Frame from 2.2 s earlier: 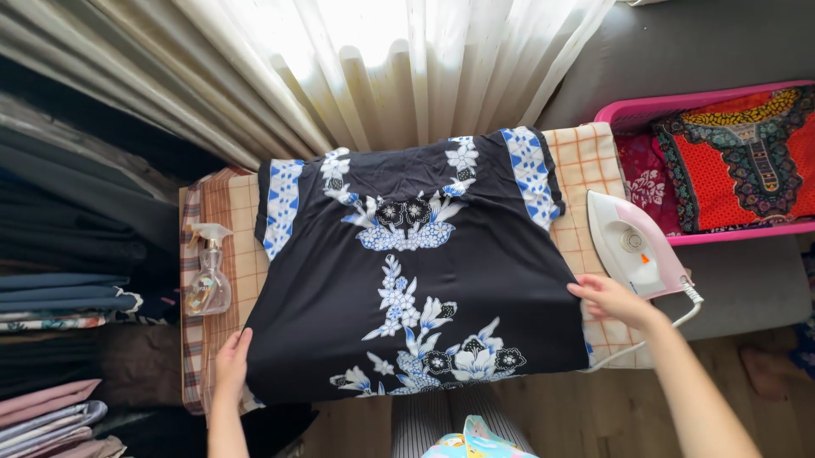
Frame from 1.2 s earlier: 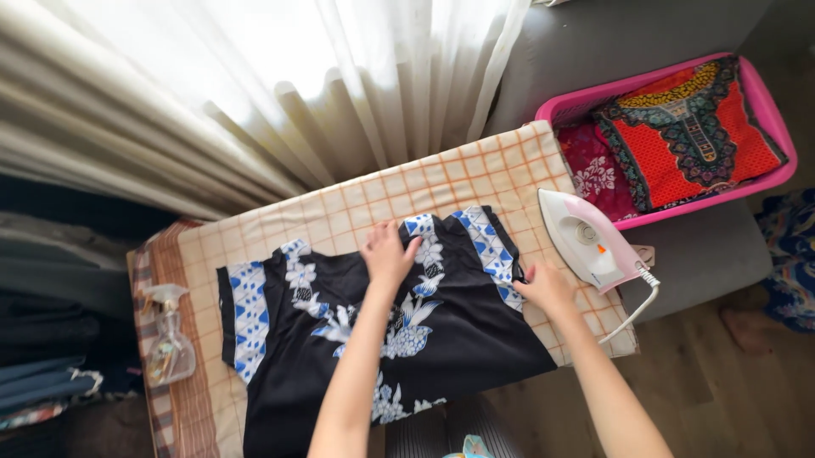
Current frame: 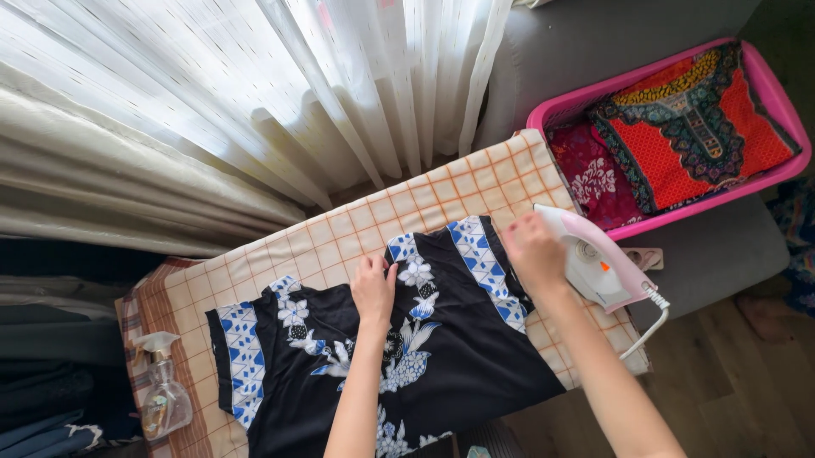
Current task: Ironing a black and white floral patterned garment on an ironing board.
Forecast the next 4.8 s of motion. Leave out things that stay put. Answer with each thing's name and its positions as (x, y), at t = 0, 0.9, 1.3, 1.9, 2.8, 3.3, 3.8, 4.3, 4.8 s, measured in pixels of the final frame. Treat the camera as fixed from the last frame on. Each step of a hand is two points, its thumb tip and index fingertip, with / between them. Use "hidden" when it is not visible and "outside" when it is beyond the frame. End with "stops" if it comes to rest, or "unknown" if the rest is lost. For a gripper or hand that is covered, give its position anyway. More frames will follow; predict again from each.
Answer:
black garment with blue and white floral pattern: (395, 356) (396, 356) (398, 363) (378, 364) (396, 357) (390, 368) (378, 368) (388, 374) (387, 369)
pink and white iron: (593, 260) (593, 260) (593, 260) (593, 260) (501, 261) (504, 325) (487, 317) (503, 268) (531, 263)
left hand: (398, 264)/(383, 265) (407, 278)/(398, 282) (404, 269)/(392, 266) (482, 225)/(476, 215) (428, 238)/(406, 238) (394, 242)/(390, 245) (415, 301)/(400, 296) (403, 315)/(388, 313) (369, 310)/(366, 315)
right hand: (512, 232)/(520, 228) (532, 278)/(537, 281) (538, 292)/(544, 297) (554, 290)/(565, 286) (489, 249)/(508, 247) (496, 314)/(513, 311) (480, 306)/(492, 298) (493, 252)/(511, 252) (523, 248)/(543, 240)

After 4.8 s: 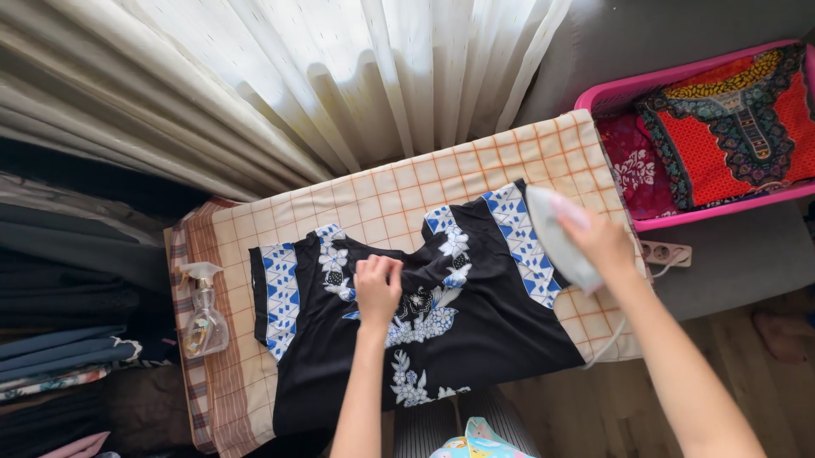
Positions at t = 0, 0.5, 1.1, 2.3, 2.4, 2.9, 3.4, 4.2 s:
pink and white iron: (565, 238) (584, 205) (584, 205) (512, 245) (495, 227) (484, 229) (456, 227) (491, 261)
left hand: (403, 264)/(399, 268) (427, 220)/(415, 226) (401, 214)/(393, 210) (410, 215)/(400, 212) (410, 221)/(398, 223) (408, 235)/(397, 239) (389, 232)/(381, 242) (385, 236)/(369, 223)
right hand: (559, 222)/(579, 217) (504, 197)/(519, 190) (491, 182)/(505, 179) (497, 235)/(515, 229) (482, 220)/(500, 215) (467, 219)/(485, 217) (436, 223)/(459, 220) (477, 261)/(497, 253)

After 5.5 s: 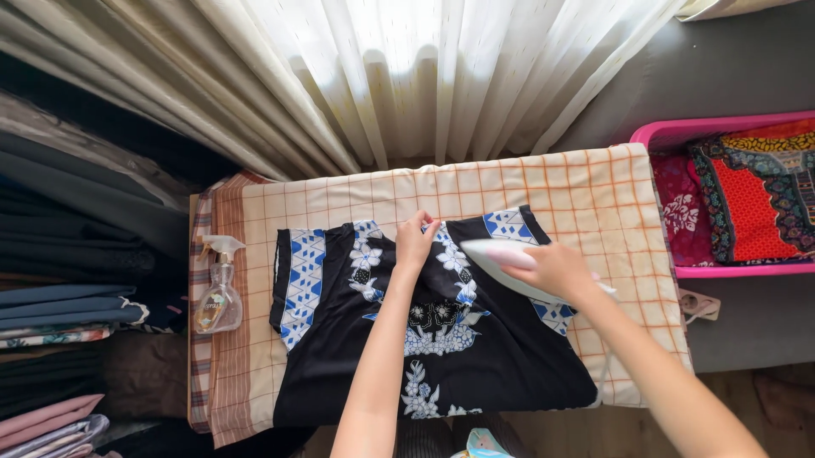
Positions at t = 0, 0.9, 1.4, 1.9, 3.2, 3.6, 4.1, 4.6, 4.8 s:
black garment with blue and white floral pattern: (433, 333) (435, 332) (438, 335) (432, 332) (424, 331) (427, 330) (428, 331) (445, 331) (451, 330)
pink and white iron: (516, 268) (516, 270) (498, 262) (505, 225) (529, 250) (560, 308) (584, 230) (616, 233) (616, 233)
left hand: (439, 222)/(429, 222) (434, 251)/(422, 240) (425, 256)/(412, 247) (425, 240)/(407, 229) (398, 289)/(382, 271) (434, 233)/(421, 229) (421, 233)/(414, 231) (502, 214)/(490, 209) (501, 205)/(493, 204)
right hand: (501, 268)/(515, 258) (503, 260)/(520, 260) (487, 259)/(510, 259) (490, 213)/(510, 224) (516, 236)/(537, 239) (548, 289)/(563, 292) (575, 210)/(599, 210) (562, 303)/(571, 300) (575, 300)/(579, 297)

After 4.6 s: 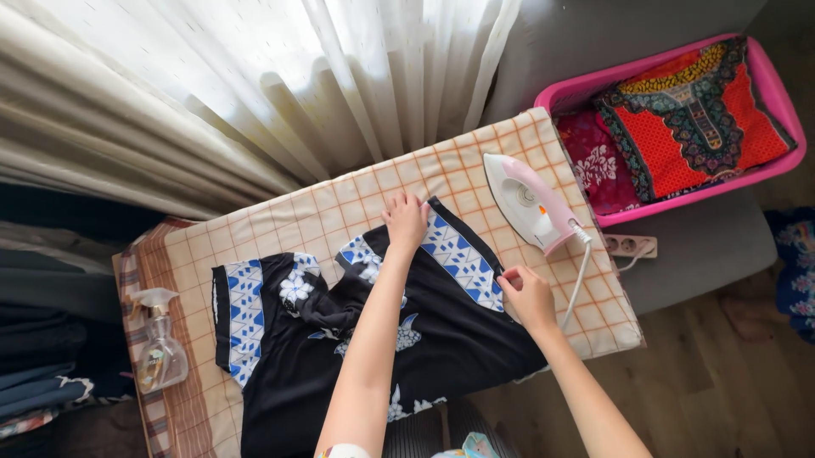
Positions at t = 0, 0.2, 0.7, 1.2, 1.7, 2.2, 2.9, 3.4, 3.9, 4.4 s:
black garment with blue and white floral pattern: (395, 333) (398, 331) (398, 331) (388, 335) (378, 343) (385, 341) (393, 345) (390, 340) (380, 340) (383, 345)
pink and white iron: (531, 204) (531, 204) (531, 204) (527, 206) (476, 272) (474, 274) (418, 262) (398, 272) (422, 286) (473, 290)
left hand: (427, 207)/(416, 204) (424, 198)/(417, 199) (436, 200)/(449, 199) (390, 223)/(372, 215) (368, 239)/(357, 238) (378, 270)/(367, 284) (367, 273)/(353, 268) (364, 285)/(347, 280) (342, 283)/(338, 282) (365, 262)/(349, 253)
right hand: (498, 281)/(506, 275) (507, 275)/(511, 272) (516, 276)/(522, 275) (532, 202)/(547, 195) (469, 265)/(488, 258) (459, 267)/(471, 259) (401, 258)/(415, 248) (380, 272)/(405, 265) (406, 278)/(425, 266) (460, 275)/(479, 275)

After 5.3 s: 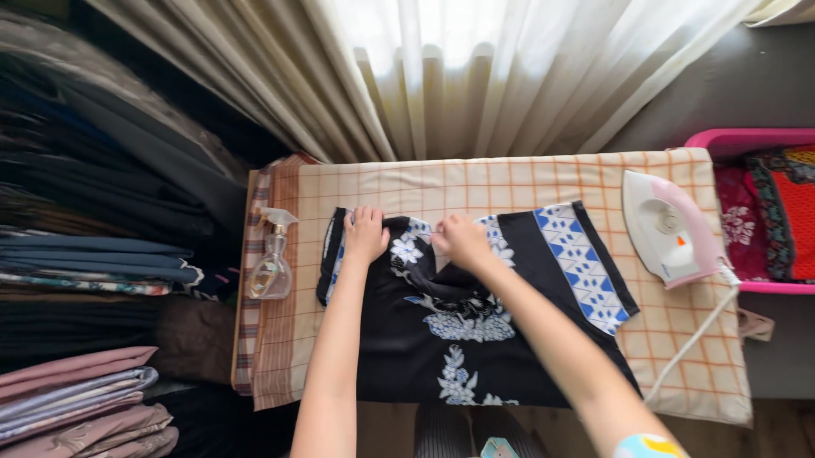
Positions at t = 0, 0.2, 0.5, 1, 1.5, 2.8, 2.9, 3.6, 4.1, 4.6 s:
black garment with blue and white floral pattern: (467, 321) (464, 314) (466, 311) (459, 311) (455, 315) (459, 309) (463, 307) (445, 301) (449, 311) (449, 308)
pink and white iron: (671, 229) (671, 229) (671, 229) (671, 229) (671, 229) (432, 246) (415, 261) (409, 243) (386, 260) (374, 234)
left hand: (385, 229)/(380, 215) (364, 220)/(357, 215) (367, 239)/(357, 230) (356, 212)/(350, 211) (346, 210)/(342, 212) (326, 218)/(320, 222) (327, 220)/(320, 221) (333, 231)/(317, 227) (332, 226)/(323, 230) (332, 264)/(319, 260)
right hand: (435, 238)/(446, 226) (404, 256)/(417, 258) (445, 254)/(467, 262) (426, 223)/(427, 209) (435, 204)/(446, 207) (439, 218)/(441, 231) (413, 235)/(416, 241) (401, 219)/(409, 233) (370, 243)/(389, 236) (353, 226)/(377, 219)

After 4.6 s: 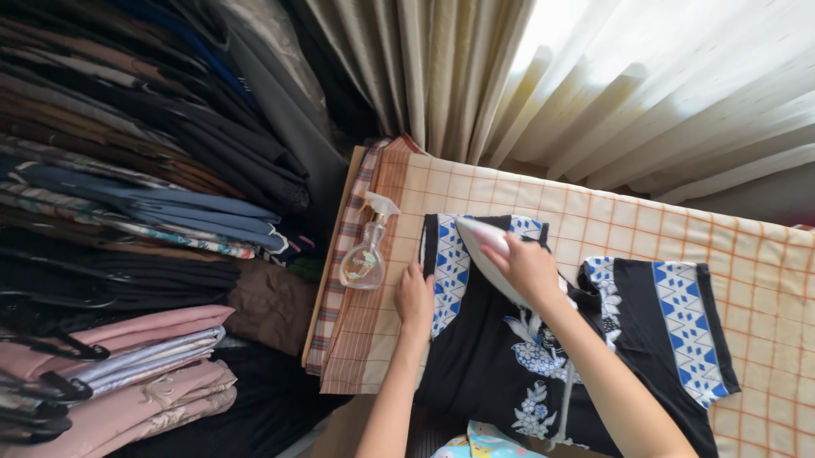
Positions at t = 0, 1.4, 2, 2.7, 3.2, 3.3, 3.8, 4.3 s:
black garment with blue and white floral pattern: (554, 354) (554, 354) (558, 359) (553, 374) (553, 374) (553, 374) (564, 373) (569, 372)
pink and white iron: (500, 261) (447, 259) (425, 298) (420, 300) (439, 275) (460, 297) (501, 281) (487, 259)
left hand: (432, 274)/(419, 267) (408, 315)/(401, 313) (394, 328)/(391, 305) (375, 337)/(375, 321) (387, 262)/(398, 258) (405, 252)/(413, 248) (437, 224)/(429, 223) (428, 223)/(423, 219)
right hand: (483, 248)/(504, 245) (433, 238)/(458, 236) (419, 281)/(428, 282) (421, 279)/(427, 280) (444, 247)/(453, 249) (462, 264)/(475, 262) (497, 254)/(510, 259) (478, 234)/(490, 242)

